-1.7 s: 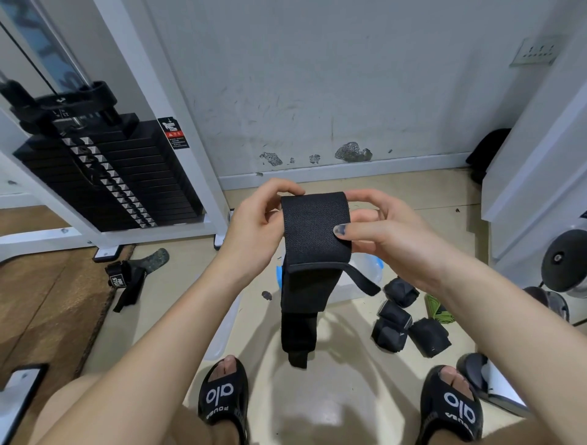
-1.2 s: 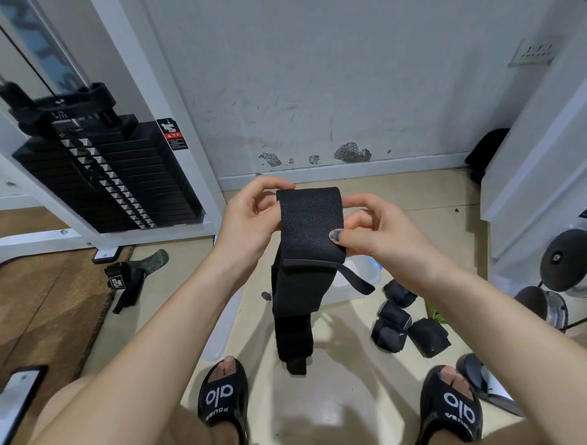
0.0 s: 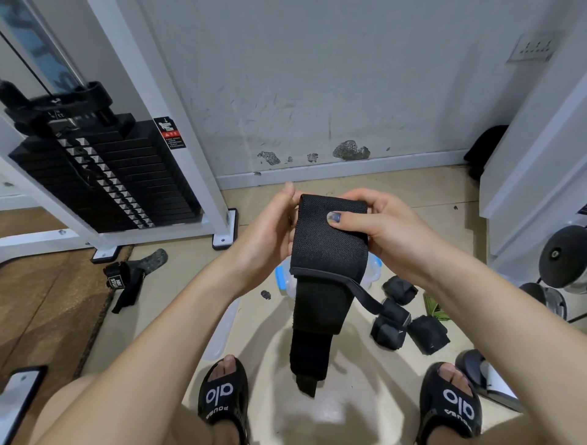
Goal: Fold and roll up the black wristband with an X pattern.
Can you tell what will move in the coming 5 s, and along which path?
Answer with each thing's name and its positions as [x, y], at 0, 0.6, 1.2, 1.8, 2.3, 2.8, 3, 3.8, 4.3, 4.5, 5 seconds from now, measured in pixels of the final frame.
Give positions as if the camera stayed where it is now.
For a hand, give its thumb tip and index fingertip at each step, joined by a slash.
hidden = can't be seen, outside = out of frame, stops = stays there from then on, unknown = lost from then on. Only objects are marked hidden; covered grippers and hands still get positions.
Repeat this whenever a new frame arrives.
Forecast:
black wristband with X logo: [327, 252] [325, 254] [320, 248] [307, 231] [326, 254] [322, 251] [323, 252] [327, 251] [327, 245] [326, 251] [330, 245]
left hand: [301, 189]/[332, 207] [308, 209]/[318, 212] [297, 204]/[307, 185] [286, 204]/[303, 210] [312, 216]/[319, 206] [307, 216]/[317, 210] [310, 218]/[316, 218] [322, 216]/[325, 201] [319, 218]/[324, 200] [316, 220]/[324, 206] [324, 205]/[327, 198]
right hand: [329, 219]/[328, 210] [327, 219]/[331, 210] [323, 236]/[330, 214] [328, 223]/[334, 207] [333, 218]/[335, 208] [335, 215]/[328, 206] [328, 217]/[330, 208] [333, 219]/[333, 203] [334, 217]/[334, 197] [333, 210]/[332, 205] [335, 224]/[338, 198]

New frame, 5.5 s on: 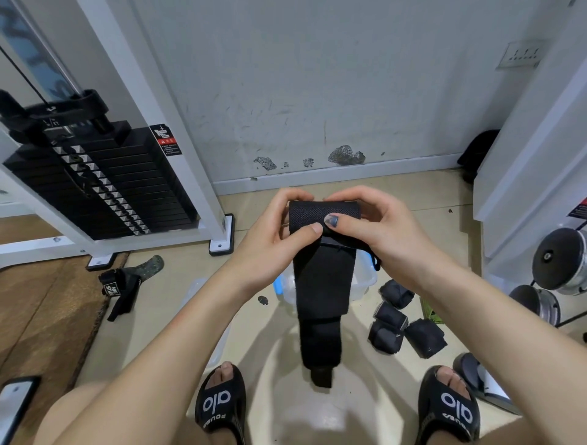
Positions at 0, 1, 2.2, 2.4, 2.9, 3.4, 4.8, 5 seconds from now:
left hand: [321, 223]/[318, 206] [317, 209]/[313, 209] [322, 219]/[318, 196] [319, 216]/[315, 194] [321, 225]/[318, 202] [318, 236]/[318, 215] [318, 203]/[320, 207] [319, 211]/[319, 205]
right hand: [327, 220]/[326, 205] [341, 241]/[339, 231] [328, 235]/[336, 230] [324, 228]/[348, 197] [334, 224]/[335, 199] [333, 229]/[336, 211] [330, 228]/[332, 204] [330, 233]/[332, 203]

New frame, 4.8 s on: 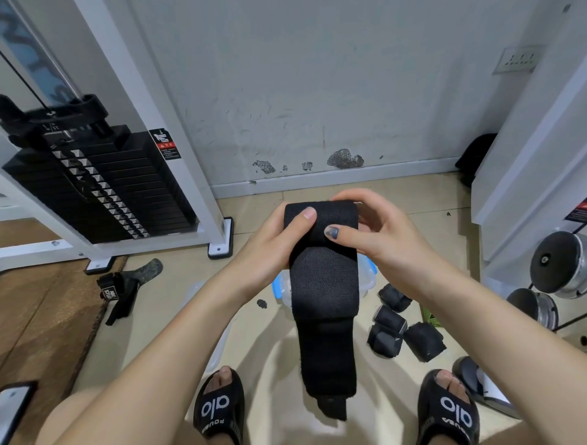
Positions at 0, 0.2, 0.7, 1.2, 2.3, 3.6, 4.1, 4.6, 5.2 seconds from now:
black wristband with X logo: [323, 259] [319, 258] [319, 253] [319, 255] [318, 260] [321, 261] [333, 273] [320, 252] [316, 252]
left hand: [316, 208]/[319, 212] [318, 216]/[317, 209] [312, 209]/[312, 207] [311, 223]/[309, 212] [314, 218]/[310, 201] [313, 204]/[313, 213] [334, 222]/[324, 228] [319, 206]/[311, 207] [311, 209]/[318, 209]
right hand: [328, 232]/[331, 208] [328, 238]/[331, 208] [328, 229]/[325, 205] [327, 221]/[321, 207] [324, 225]/[324, 203] [324, 214]/[319, 194] [348, 198]/[332, 203] [325, 196]/[319, 215] [315, 226]/[322, 204]

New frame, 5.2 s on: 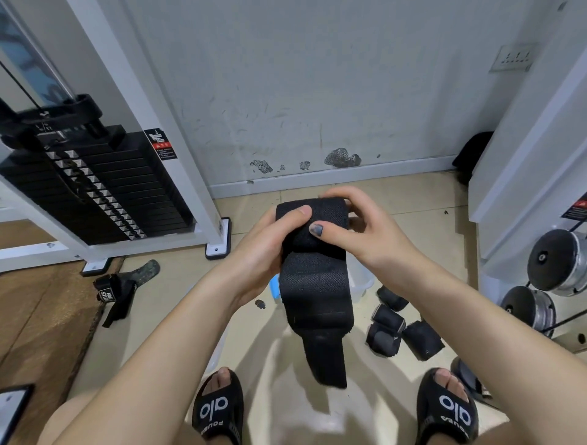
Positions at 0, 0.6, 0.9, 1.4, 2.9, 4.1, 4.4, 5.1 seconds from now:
black wristband with X logo: [314, 252] [312, 249] [308, 242] [311, 245] [319, 228] [325, 256] [330, 267] [372, 263]
left hand: [308, 210]/[316, 209] [304, 199]/[311, 204] [306, 214]/[306, 200] [306, 201]/[312, 207] [306, 241]/[322, 212] [328, 223]/[319, 229] [341, 225]/[327, 243] [386, 247]/[367, 249]
right hand: [312, 227]/[319, 204] [318, 232]/[317, 200] [315, 229]/[318, 195] [317, 230]/[319, 201] [331, 204]/[327, 216] [345, 219]/[338, 230] [348, 227]/[350, 244] [381, 225]/[371, 242]

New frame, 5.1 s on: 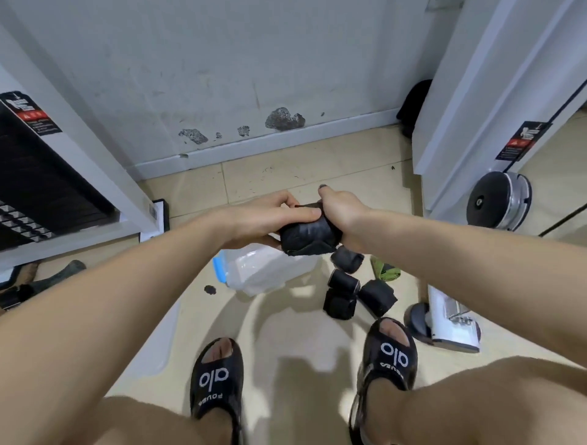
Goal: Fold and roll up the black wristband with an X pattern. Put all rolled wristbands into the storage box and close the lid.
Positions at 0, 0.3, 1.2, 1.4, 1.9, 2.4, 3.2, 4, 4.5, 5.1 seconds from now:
black wristband with X logo: [310, 233] [301, 237] [258, 242] [260, 247] [259, 249] [259, 252] [252, 247] stops
rolled black wristband: [339, 305] [339, 305] [308, 230] [282, 242] [284, 244] [284, 243] stops
rolled black wristband: [348, 259] [348, 259] [348, 259] [348, 259] [348, 259] [348, 259] [343, 253] [288, 235] [291, 259] [297, 256]
rolled black wristband with pale edge: [344, 283] [344, 283] [344, 283] [344, 283] [344, 283] [344, 283] [357, 287] [262, 248] [262, 274] [260, 275]
left hand: [322, 212]/[304, 217] [308, 237]/[301, 232] [260, 251]/[254, 239] [262, 255]/[254, 242] [243, 272]/[249, 258] [249, 254]/[251, 241] [337, 295]/[349, 281] [257, 259]/[263, 243] [253, 274]/[253, 273] [300, 236]/[295, 236]
right hand: [319, 188]/[310, 209] [346, 264]/[346, 264] [310, 237]/[301, 223] [289, 238]/[280, 231] [292, 240]/[282, 233] [298, 245]/[289, 234] [344, 259]/[346, 245] [297, 238]/[290, 231] [297, 250]/[295, 250] [318, 215]/[311, 211]

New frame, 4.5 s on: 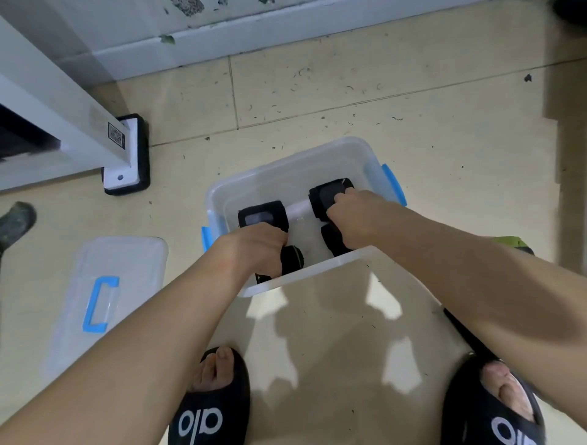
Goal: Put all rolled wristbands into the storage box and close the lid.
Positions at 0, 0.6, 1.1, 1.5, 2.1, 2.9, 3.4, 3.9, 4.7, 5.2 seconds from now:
rolled black wristband: [335, 238] [346, 233] stops
large rolled black wristband: [466, 334] [466, 334] [505, 333] [474, 330] [295, 206] [284, 241] [282, 242] [283, 242] [264, 247] [264, 247]
rolled green and black wristband: [512, 245] [512, 245] [500, 255] [509, 230] [357, 151] [326, 207] [330, 207] [329, 206] [352, 195] [352, 195]
left hand: [270, 260]/[270, 258] [365, 211]/[355, 210] [499, 320]/[493, 319] [445, 349]/[470, 307] [302, 238]/[292, 186] [281, 260]/[277, 225] [275, 260]/[264, 223] [284, 259]/[266, 221] [194, 218]/[178, 189] [129, 304]/[86, 304]
right hand: [348, 225]/[343, 224] [410, 171]/[395, 160] [477, 266]/[506, 252] [488, 248]/[514, 223] [339, 172]/[364, 144] [344, 218]/[320, 190] [351, 218]/[330, 185] [343, 219]/[328, 189] [251, 209]/[223, 172] [148, 302]/[156, 273]

